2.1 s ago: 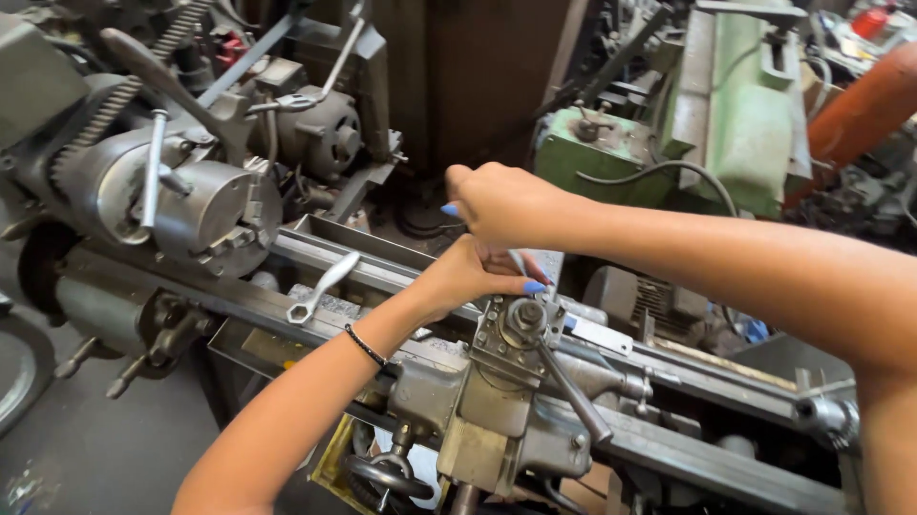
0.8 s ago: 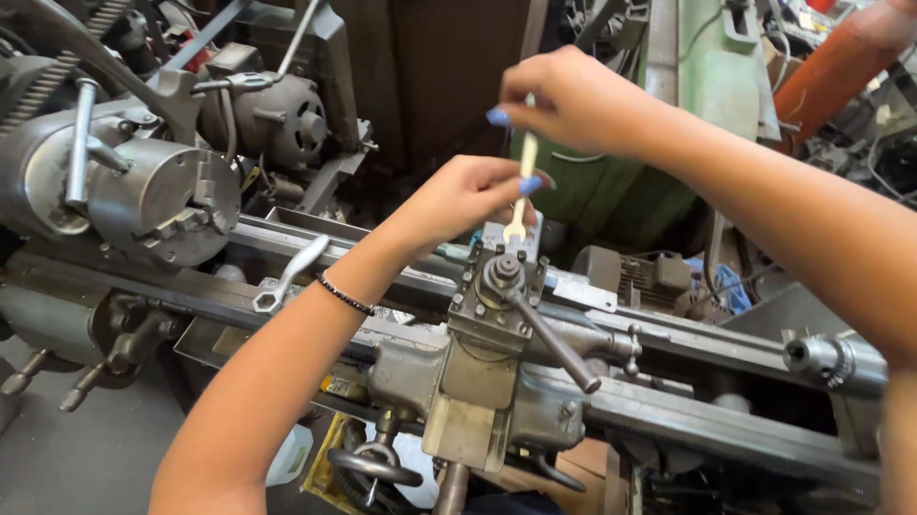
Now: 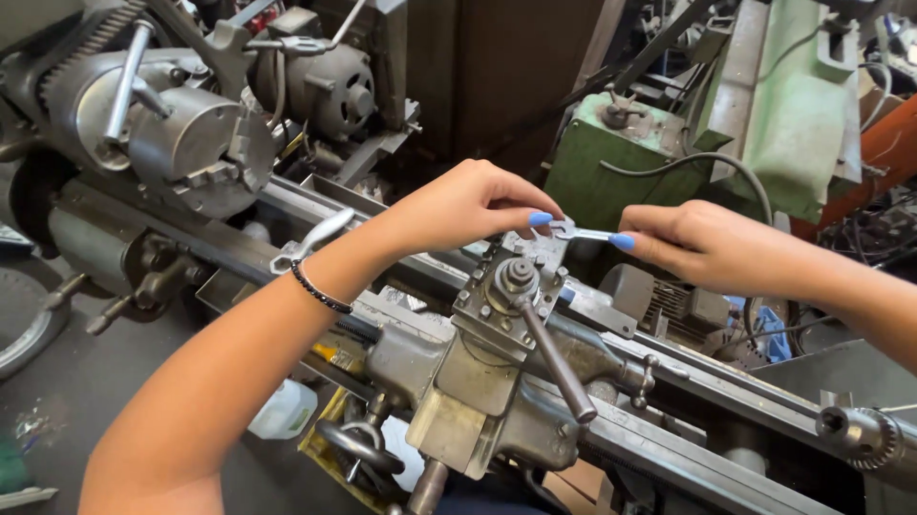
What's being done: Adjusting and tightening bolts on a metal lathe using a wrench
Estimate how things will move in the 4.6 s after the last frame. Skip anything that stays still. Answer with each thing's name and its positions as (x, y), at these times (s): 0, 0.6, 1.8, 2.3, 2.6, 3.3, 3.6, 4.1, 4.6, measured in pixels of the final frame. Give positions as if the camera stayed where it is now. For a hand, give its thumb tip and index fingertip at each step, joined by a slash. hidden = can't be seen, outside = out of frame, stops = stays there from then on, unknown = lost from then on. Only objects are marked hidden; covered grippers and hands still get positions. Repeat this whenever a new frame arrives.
small silver combination wrench: (609, 237) (599, 277) (577, 241) (565, 231) (558, 234) (546, 219) (608, 188) (597, 292) (595, 285)
left hand: (545, 223)/(564, 224) (540, 242)/(547, 252) (522, 228)/(552, 220) (542, 238)/(511, 262) (535, 237)/(515, 275) (523, 227)/(514, 248) (448, 255)/(476, 233) (462, 257)/(473, 250) (466, 256)/(448, 246)
right hand: (620, 250)/(637, 268) (599, 284)/(620, 301) (588, 248)/(577, 254) (565, 229)/(579, 235) (540, 202)/(591, 207) (510, 189)/(562, 192) (608, 241)/(647, 205) (567, 318)/(565, 292) (560, 311)/(566, 293)

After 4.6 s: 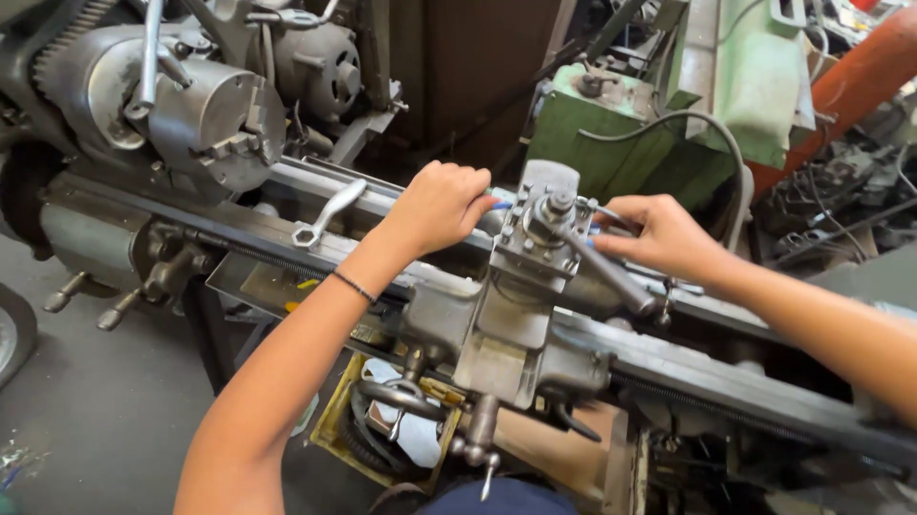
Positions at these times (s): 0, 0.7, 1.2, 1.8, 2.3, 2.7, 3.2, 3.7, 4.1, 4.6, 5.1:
small silver combination wrench: (619, 220) (713, 345) (632, 194) (634, 200) (634, 195) (637, 188) (669, 214) (567, 209) (551, 239) (604, 215) (781, 288)
left hand: (498, 204)/(477, 200) (498, 204)/(476, 203) (514, 179)/(501, 192) (513, 179)/(503, 188) (512, 173)/(501, 185) (519, 166)/(507, 178) (521, 174)/(507, 187) (515, 178)/(510, 191) (531, 171)/(516, 194) (490, 194)/(487, 192) (641, 342)/(661, 287)
right hand: (588, 248)/(592, 231) (709, 316)/(664, 331) (638, 183)/(635, 222) (643, 193)/(641, 219) (646, 193)/(642, 220) (644, 190)/(644, 216) (671, 212)/(638, 235) (596, 183)/(606, 235) (583, 209)/(600, 248) (607, 206)/(618, 226) (776, 256)/(722, 254)

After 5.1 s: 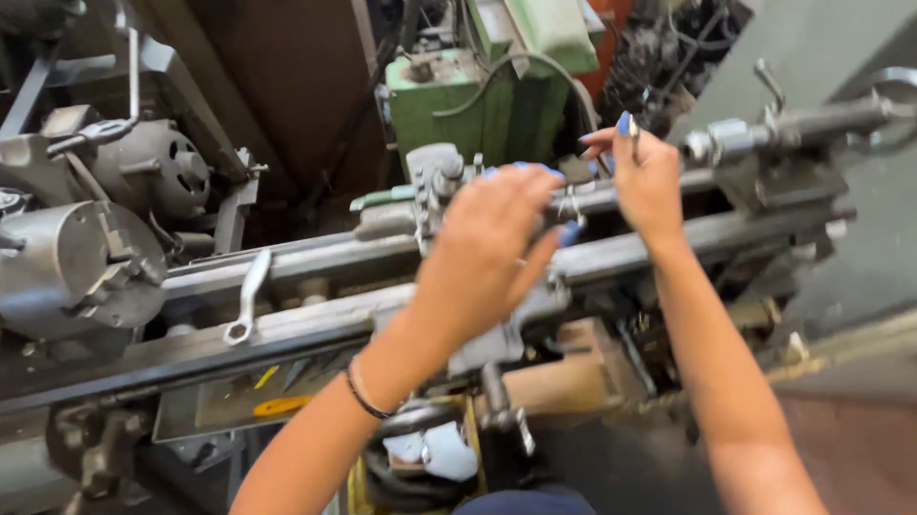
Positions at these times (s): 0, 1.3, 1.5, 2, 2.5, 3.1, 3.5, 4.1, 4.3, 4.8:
small silver combination wrench: (635, 146) hidden hidden (633, 155) (467, 107) (472, 126) (484, 152) (477, 140) (480, 154) (464, 135)
left hand: (563, 232)/(553, 183) (519, 169)/(519, 161) (538, 181)/(476, 131) (511, 194)/(440, 154) (502, 173)/(440, 149) (500, 180)/(442, 159) (497, 176)/(441, 154) (497, 177)/(444, 155) (494, 180)/(442, 154) (490, 187)/(436, 167)
right hand: (618, 124)/(585, 145) (626, 172)/(588, 186) (622, 205)/(587, 202) (639, 146)/(626, 154) (469, 113)/(472, 120) (472, 125)/(469, 137) (488, 149)/(495, 160) (472, 144)/(475, 155) (474, 156)/(501, 161) (462, 139)/(485, 139)

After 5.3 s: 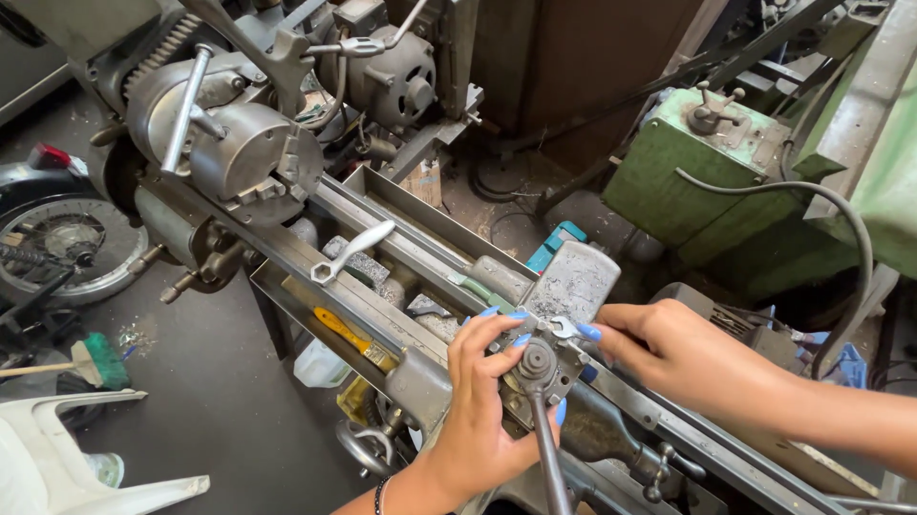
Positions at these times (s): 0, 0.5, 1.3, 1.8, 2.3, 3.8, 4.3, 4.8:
small silver combination wrench: (590, 333) (581, 339) (573, 329) (575, 309) (531, 229) (560, 305) (565, 305) (535, 313)
right hand: (586, 334)/(622, 365) (581, 337)/(607, 372) (570, 346)/(608, 349) (575, 317)/(604, 307) (517, 279)/(545, 268) (551, 316)/(566, 318) (546, 325)/(568, 314) (545, 321)/(562, 308)

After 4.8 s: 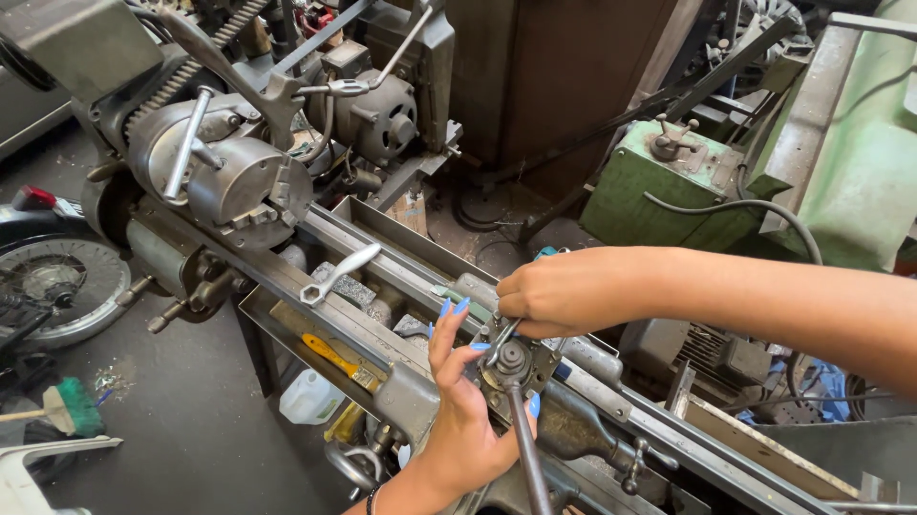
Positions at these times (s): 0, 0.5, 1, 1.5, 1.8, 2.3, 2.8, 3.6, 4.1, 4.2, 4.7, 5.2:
small silver combination wrench: (510, 326) (510, 290) (553, 341) (550, 339) (555, 327) (536, 286) (518, 229) (552, 336) (548, 331) (550, 333) (545, 317) (500, 306)
left hand: (529, 399)/(484, 353) (534, 398)/(480, 334) (532, 399)/(494, 327) (532, 403)/(497, 328) (532, 406)/(496, 332) (529, 405)/(498, 336) (535, 408)/(493, 333) (533, 405)/(501, 327) (532, 413)/(497, 334) (533, 415)/(498, 334) (532, 412)/(498, 337) (534, 408)/(468, 337)
right hand: (520, 333)/(534, 321) (524, 294)/(545, 288) (557, 346)/(572, 381) (551, 341)/(572, 374) (552, 327)/(581, 348) (523, 294)/(547, 285) (503, 243)/(534, 233) (551, 334)/(582, 356) (548, 330)/(572, 346) (547, 331)/(575, 349) (539, 319)/(574, 321) (520, 307)/(532, 300)

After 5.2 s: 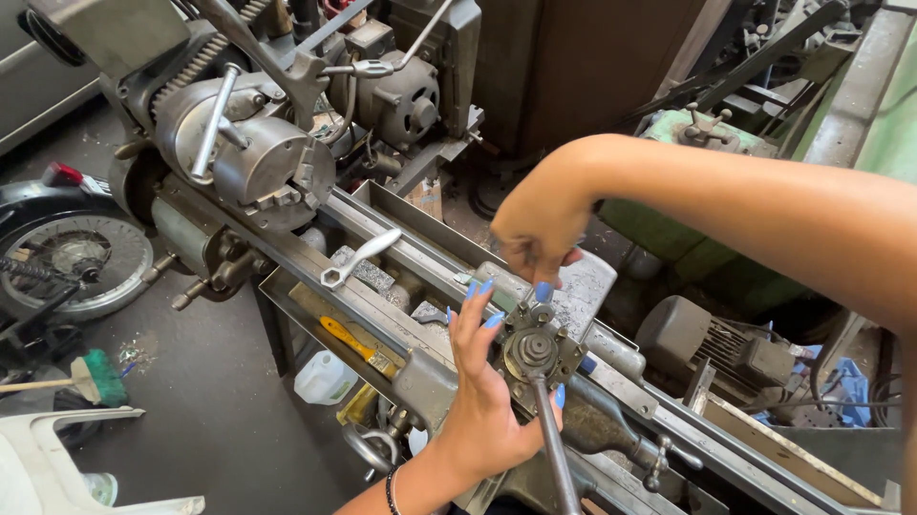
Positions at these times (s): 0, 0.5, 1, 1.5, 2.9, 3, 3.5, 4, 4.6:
small silver combination wrench: (530, 290) (545, 252) (563, 252) (590, 234) (589, 294) (591, 295) (606, 311) (599, 327) (592, 335)
left hand: (563, 394)/(500, 320) (554, 395)/(498, 322) (567, 410)/(497, 290) (566, 407)/(517, 285) (502, 290)/(522, 288) (496, 301)/(523, 297) (510, 299)/(524, 294) (506, 301)/(524, 291) (545, 301)/(571, 278)
right hand: (551, 292)/(563, 286) (547, 287)/(550, 279) (544, 307)/(544, 294) (567, 296)/(556, 299) (578, 321)/(545, 318) (582, 323)/(551, 318) (613, 313)/(611, 322) (600, 325)/(609, 357) (586, 338)/(606, 360)

